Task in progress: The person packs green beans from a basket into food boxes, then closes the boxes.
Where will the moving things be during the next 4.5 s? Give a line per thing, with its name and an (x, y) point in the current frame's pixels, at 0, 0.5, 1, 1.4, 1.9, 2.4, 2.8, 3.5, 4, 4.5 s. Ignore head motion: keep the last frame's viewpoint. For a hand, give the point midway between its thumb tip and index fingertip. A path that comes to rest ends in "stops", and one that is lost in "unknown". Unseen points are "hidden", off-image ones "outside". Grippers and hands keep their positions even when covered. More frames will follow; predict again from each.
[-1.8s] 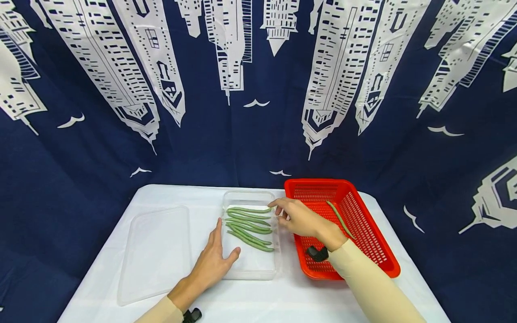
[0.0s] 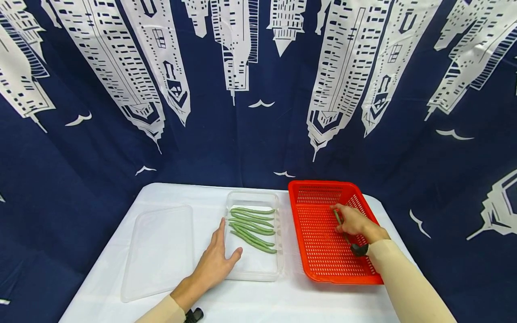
green bean: (340, 222) (334, 225) (333, 225) (332, 224) (329, 221) (318, 215) (300, 216) (257, 229) (247, 241) (246, 248)
right hand: (338, 219) (337, 223) (336, 222) (339, 225) (333, 223) (323, 217) (305, 219) (263, 234) (252, 241) (255, 240)

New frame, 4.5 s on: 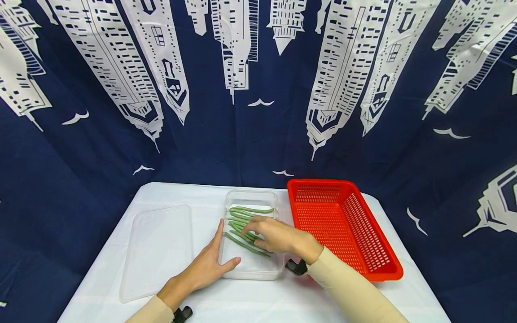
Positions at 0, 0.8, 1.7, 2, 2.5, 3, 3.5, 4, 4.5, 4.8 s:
translucent plastic lid: (158, 249) (158, 249) (158, 249) (158, 249) (158, 249) (160, 249) (163, 250) (165, 232) (175, 211) (187, 206)
right hand: (254, 239) (248, 238) (226, 234) (215, 236) (196, 234) (184, 240) (186, 239) (196, 220) (219, 204) (231, 201)

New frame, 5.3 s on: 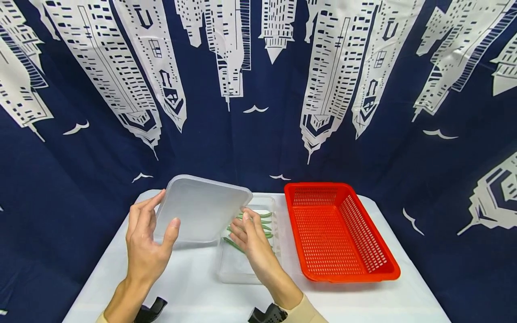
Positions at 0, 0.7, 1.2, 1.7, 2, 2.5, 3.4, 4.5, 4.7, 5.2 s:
translucent plastic lid: (200, 211) (221, 202) (231, 207) (246, 216) (250, 221) (250, 229) stops
left hand: (177, 206) (188, 204) (202, 213) (221, 229) (228, 239) (229, 250) (226, 257) (239, 222) (244, 212) (248, 205)
right hand: (247, 211) (266, 212) (274, 218) (285, 229) (288, 233) (284, 241) (277, 252) (269, 218) (267, 210) (267, 204)

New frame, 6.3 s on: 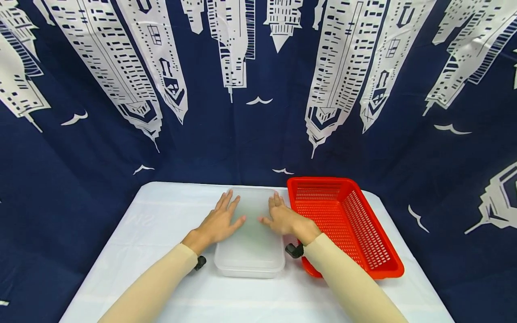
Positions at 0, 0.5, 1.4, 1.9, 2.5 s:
left hand: (248, 207) (248, 220) (249, 229) (248, 228) unknown
right hand: (271, 208) (272, 225) (273, 232) (273, 232) unknown

